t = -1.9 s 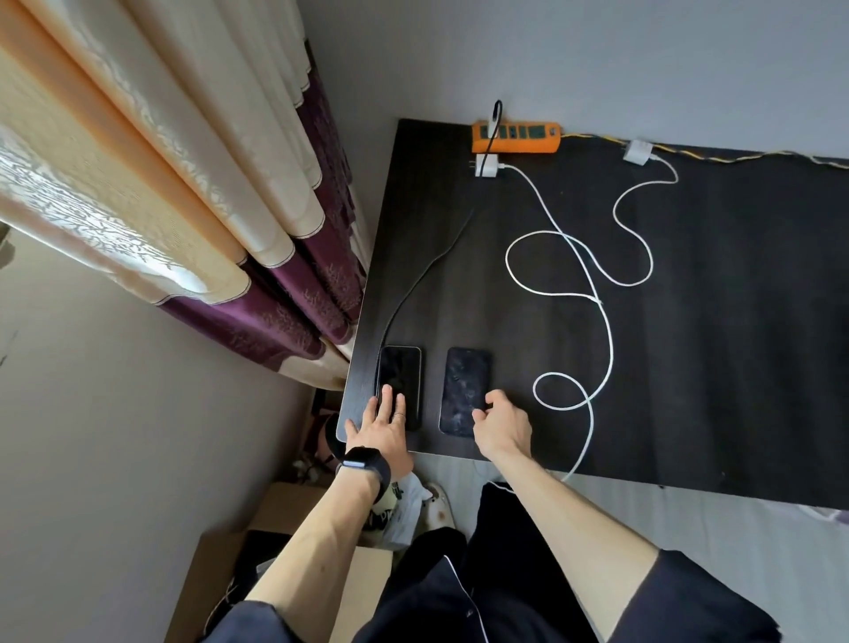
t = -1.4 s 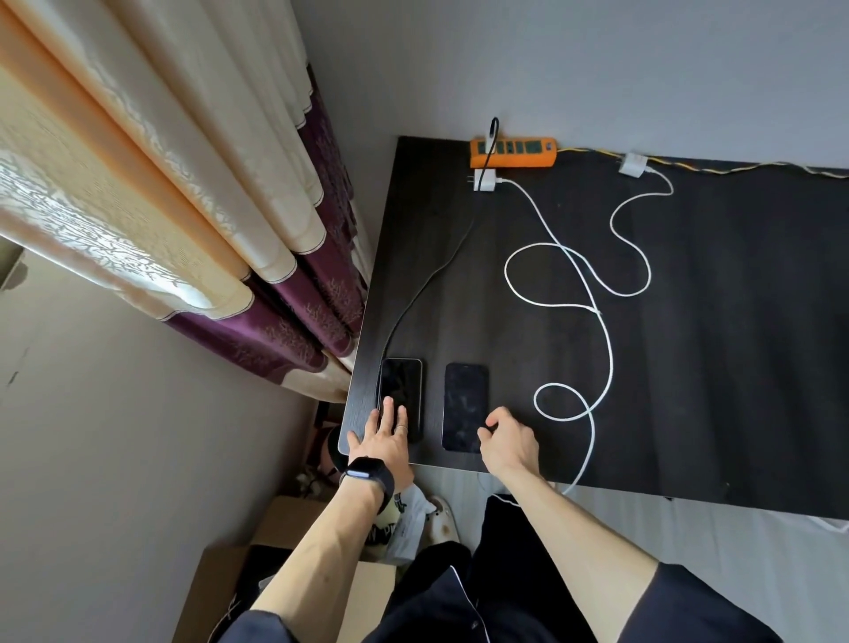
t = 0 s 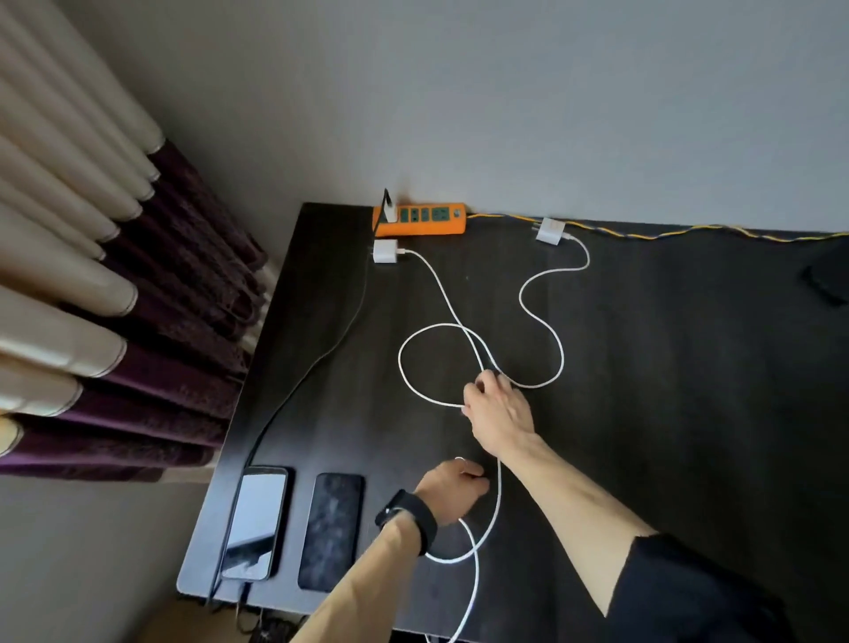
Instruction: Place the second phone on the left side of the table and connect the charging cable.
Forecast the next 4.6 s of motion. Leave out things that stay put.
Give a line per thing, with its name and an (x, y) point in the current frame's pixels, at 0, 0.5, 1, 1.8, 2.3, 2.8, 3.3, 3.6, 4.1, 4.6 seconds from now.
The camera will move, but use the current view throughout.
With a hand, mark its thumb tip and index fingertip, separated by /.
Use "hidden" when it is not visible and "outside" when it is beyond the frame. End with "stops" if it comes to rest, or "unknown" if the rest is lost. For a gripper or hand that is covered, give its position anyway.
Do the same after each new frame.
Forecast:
white charger plug: (385, 251) (385, 251) (385, 251) (414, 226) (421, 210) (416, 208) stops
long white charging cable: (497, 491) (454, 442) (461, 376) (459, 367) (481, 341) (489, 344) (480, 349) (419, 349) (419, 349) (407, 562)
white charging cable: (478, 338) (497, 325) (546, 344) stops
left hand: (490, 486)/(486, 475) (464, 451)/(454, 453) (402, 357)/(376, 319) (387, 345)/(366, 316) (388, 347)/(368, 317) (387, 346)/(367, 317) (388, 348)/(367, 319) (384, 346)/(365, 317) (321, 386)/(330, 356) outside
right hand: (466, 408)/(470, 394) (588, 440)/(586, 432) (464, 323)/(469, 305) (410, 237)/(424, 219) (424, 214)/(425, 193) (420, 212)/(424, 192) (412, 220)/(419, 201) (393, 214)/(411, 169) (410, 593)/(439, 591) (369, 637)/outside

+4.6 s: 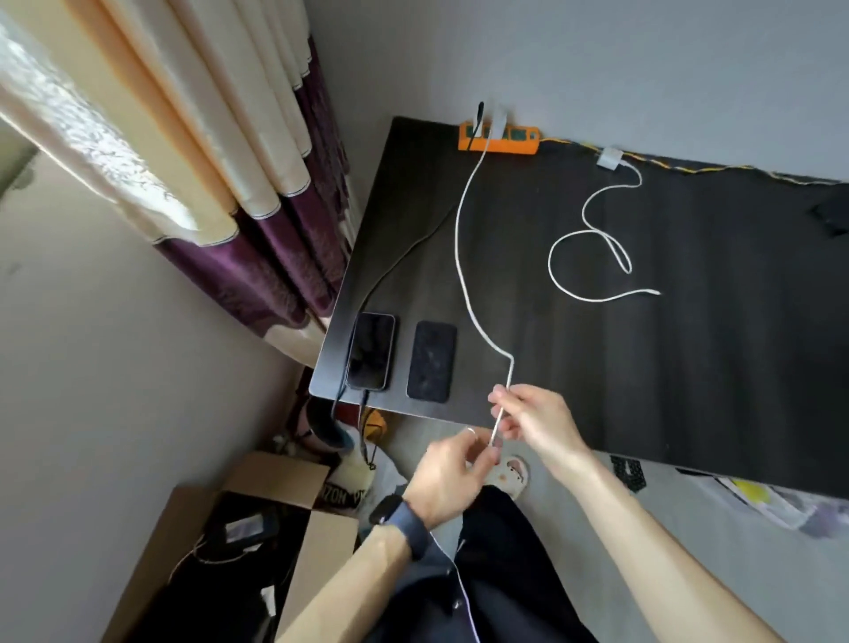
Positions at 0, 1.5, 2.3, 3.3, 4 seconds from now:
long white charging cable: (509, 365) (372, 485) (390, 500) (462, 398) (473, 356)
left hand: (498, 449)/(498, 447) (437, 533)/(427, 536) (456, 552)/(451, 572) (464, 450)/(464, 436) (449, 380)/(414, 360)
right hand: (499, 386)/(491, 404) (644, 463)/(621, 472) (529, 458)/(516, 458) (480, 482)/(473, 479) (502, 435)/(501, 441)

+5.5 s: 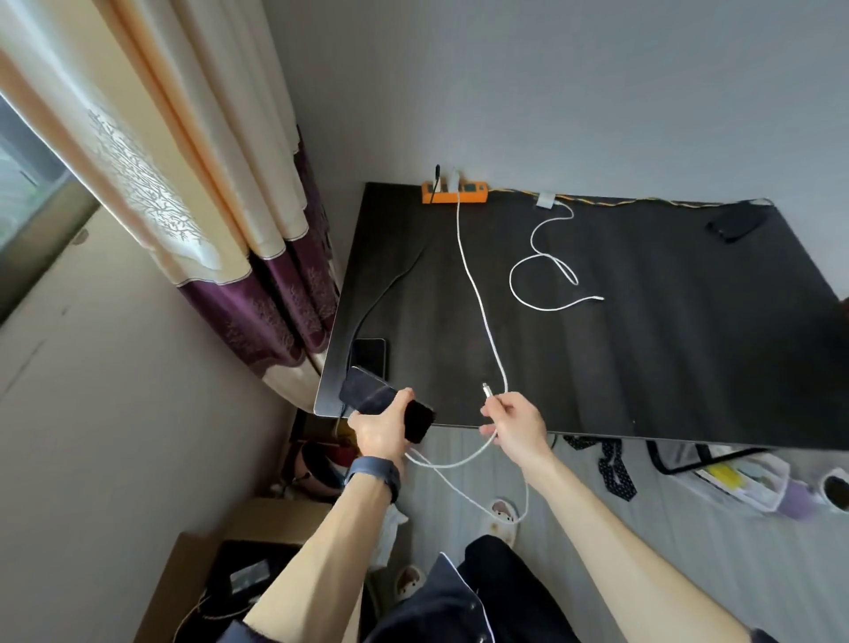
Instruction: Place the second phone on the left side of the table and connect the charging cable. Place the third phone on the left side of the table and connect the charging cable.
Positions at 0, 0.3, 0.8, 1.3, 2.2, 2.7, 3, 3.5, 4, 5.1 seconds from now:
dark blue smartphone: (386, 403) (408, 403) (425, 419) (427, 426) (419, 415) (404, 462) (419, 393) (426, 369) (420, 372) (416, 373)
long white charging cable: (504, 378) (506, 385) (506, 398) (501, 398) (498, 393) (495, 382) (493, 365) (490, 349) stops
left hand: (416, 388)/(383, 404) (413, 407)/(416, 400) (432, 417)/(428, 419) (437, 425)/(432, 424) (429, 426)/(406, 397) (392, 462)/(388, 448) (386, 407)/(375, 373) (374, 401)/(378, 366) (370, 401)/(380, 365) (429, 405)/(421, 370)
right hand: (489, 400)/(485, 408) (479, 433)/(476, 441) (458, 462)/(462, 475) (454, 461)/(456, 476) (439, 479)/(440, 482) (418, 462)/(421, 459) (431, 394)/(433, 397) (435, 368)/(446, 376) (431, 371)/(440, 381) (485, 387)/(478, 386)

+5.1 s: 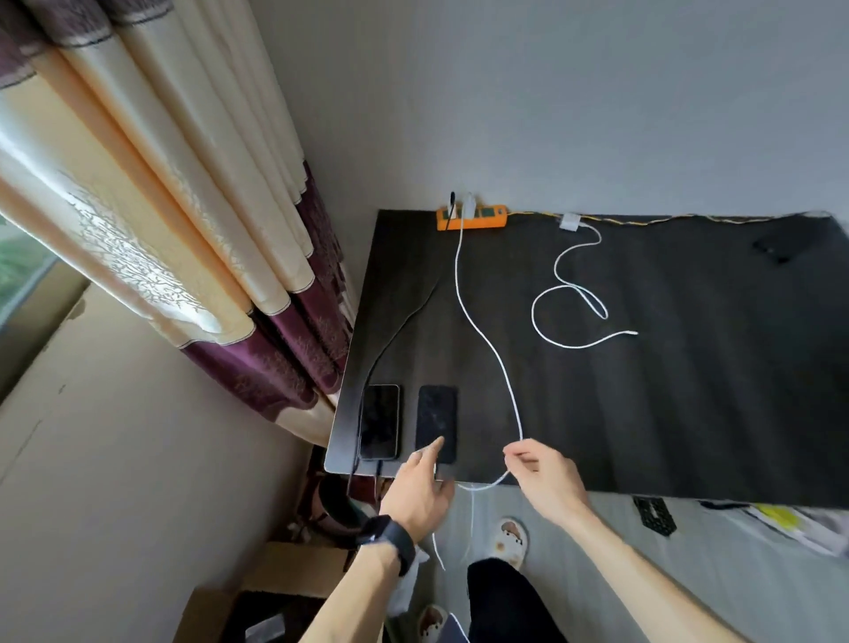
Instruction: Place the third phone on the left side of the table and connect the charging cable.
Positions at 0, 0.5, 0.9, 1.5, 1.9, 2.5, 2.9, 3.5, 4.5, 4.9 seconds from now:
black smartphone: (788, 241) (788, 241) (788, 241) (788, 241) (788, 241) (797, 242) (801, 258) outside outside (712, 492)
left hand: (449, 479)/(439, 435) (590, 539)/(588, 495) (729, 522)/(719, 485) (830, 451)/(812, 427) (825, 341)/(814, 326) (805, 275)/(790, 247) (814, 281)/(793, 254) outside (837, 508)/(844, 487) (664, 526)/(659, 511)
right hand: (511, 459)/(503, 458) (692, 595)/(684, 579) outside outside outside outside outside outside outside (709, 517)/(717, 515)

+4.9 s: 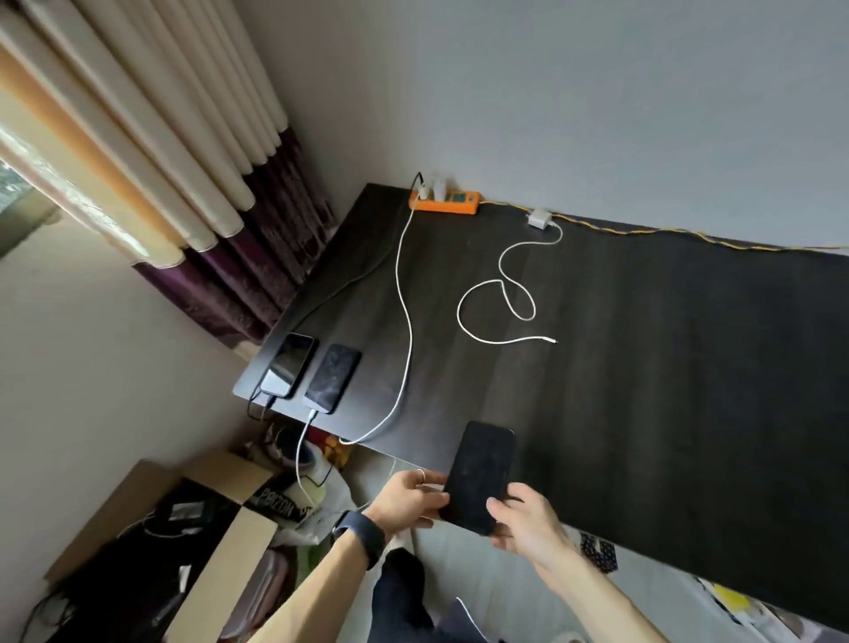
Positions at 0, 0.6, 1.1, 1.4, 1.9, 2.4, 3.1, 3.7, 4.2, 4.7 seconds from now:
black smartphone: (479, 477) (373, 389) (406, 406) (399, 403) (394, 405) (383, 399) stops
white charging cable: (509, 305) (509, 305) (509, 305) (509, 305) (509, 305) (509, 305) (509, 305) (512, 320) (507, 362) (540, 329)
left hand: (445, 501)/(451, 489) (324, 405)/(337, 370) (322, 405)/(337, 369) (324, 408)/(339, 370) (317, 406)/(338, 369) (305, 403)/(338, 369) (405, 334)/(417, 319) (521, 277)/(494, 284) (498, 328)/(495, 335) (465, 266)/(458, 248)
right hand: (491, 506)/(496, 506) (365, 399)/(368, 397) (400, 413)/(403, 418) (392, 409)/(396, 417) (387, 408)/(396, 414) (377, 412)/(397, 404) (472, 348)/(478, 340) (548, 391)/(562, 357) (562, 331)/(574, 330) (537, 224)/(555, 217)

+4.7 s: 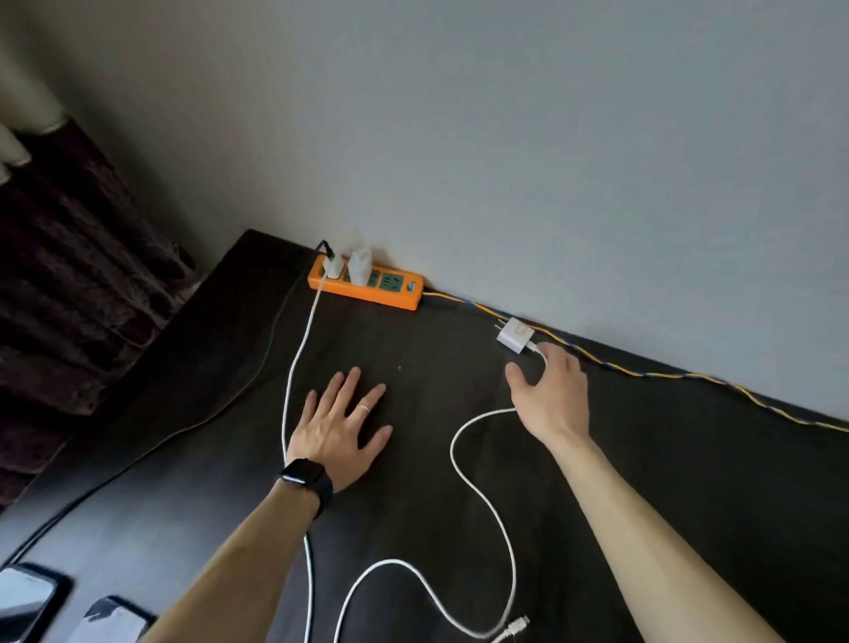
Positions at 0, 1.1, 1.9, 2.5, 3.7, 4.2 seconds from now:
white charger plug: (515, 335) (401, 276) (382, 272) (382, 277) (371, 280) (371, 280)
white charging cable: (511, 583) (470, 465) (485, 463) (495, 478) (460, 526) (460, 526)
left hand: (387, 426)/(379, 381) (373, 416)/(371, 373) (372, 417)/(371, 374) (370, 415)/(368, 373) (371, 419)/(370, 379) outside/(227, 604)
right hand: (513, 366)/(541, 349) (401, 289)/(404, 258) (383, 275)/(388, 253) (394, 279)/(400, 266) (475, 496)/(486, 474) outside

